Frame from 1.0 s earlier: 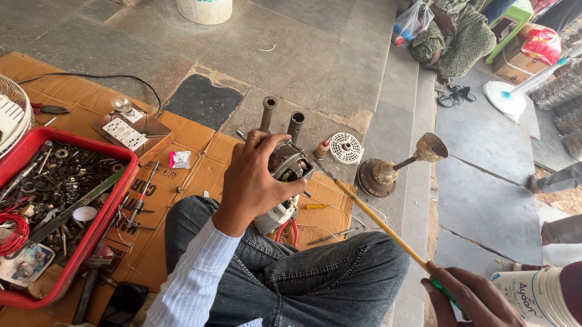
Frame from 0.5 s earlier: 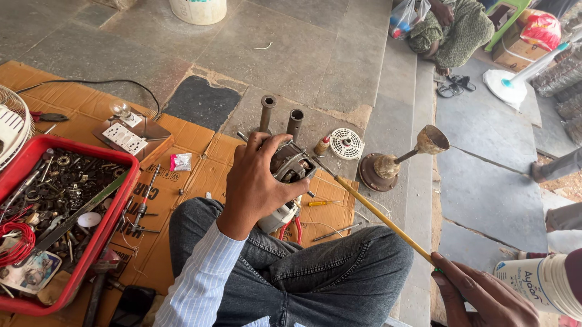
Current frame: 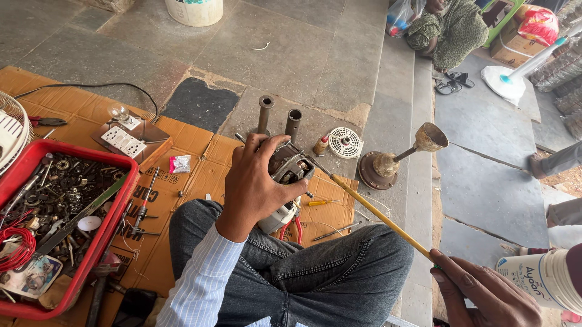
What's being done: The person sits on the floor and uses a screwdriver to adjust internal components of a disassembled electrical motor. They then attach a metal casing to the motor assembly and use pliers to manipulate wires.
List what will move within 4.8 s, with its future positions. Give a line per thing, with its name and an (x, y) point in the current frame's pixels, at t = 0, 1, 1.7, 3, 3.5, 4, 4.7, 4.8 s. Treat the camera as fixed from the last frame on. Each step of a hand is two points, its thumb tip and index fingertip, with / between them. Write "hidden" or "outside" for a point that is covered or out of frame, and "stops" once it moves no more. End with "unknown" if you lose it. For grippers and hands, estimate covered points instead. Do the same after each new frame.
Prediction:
long yellow screwdriver with green handle: (387, 223) (389, 234) (393, 228) (377, 230) (369, 227) (373, 224) (374, 228) (387, 224)
metal electric fan motor: (288, 165) (290, 168) (248, 168) (243, 168) (259, 179) (267, 183) (279, 173) (280, 175)
left hand: (305, 185)/(284, 139) (297, 194)/(290, 149) (256, 197)/(250, 160) (257, 186)/(250, 147) (272, 197)/(264, 151) (279, 200)/(266, 152) (294, 195)/(276, 146) (296, 193)/(279, 143)
right hand: (434, 268)/(438, 254) (447, 282)/(432, 273) (440, 277)/(433, 257) (430, 296)/(424, 268) (426, 291)/(422, 265) (437, 276)/(427, 259) (433, 295)/(426, 259) (445, 285)/(435, 255)

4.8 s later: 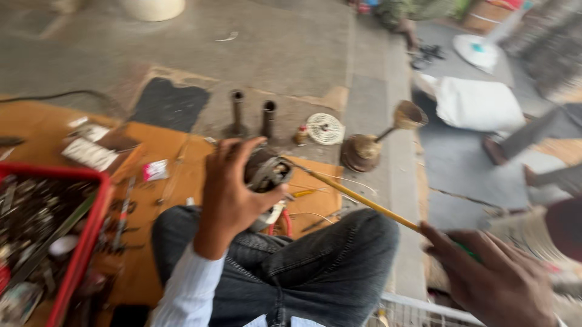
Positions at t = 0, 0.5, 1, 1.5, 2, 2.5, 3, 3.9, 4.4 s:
long yellow screwdriver with green handle: (377, 207) (373, 219) (375, 217) (370, 211) (379, 217) (345, 255) (342, 248) (342, 249) (347, 249)
metal electric fan motor: (266, 172) (265, 172) (264, 177) (265, 176) (255, 171) (254, 164) (255, 165) (257, 167) (260, 172)
left hand: (284, 189)/(261, 140) (284, 194)/(259, 145) (282, 193)/(259, 146) (283, 194)/(257, 145) (279, 187)/(254, 141) (267, 164)/(253, 135) (269, 167)/(254, 139) (273, 171)/(257, 140) (279, 178)/(263, 146)
right hand: (439, 259)/(426, 231) (430, 264)/(424, 231) (431, 265)/(429, 237) (431, 267)/(428, 235) (440, 268)/(436, 244) (386, 294)/(387, 277) (385, 291)/(386, 272) (394, 281)/(385, 272) (390, 297)/(392, 269)

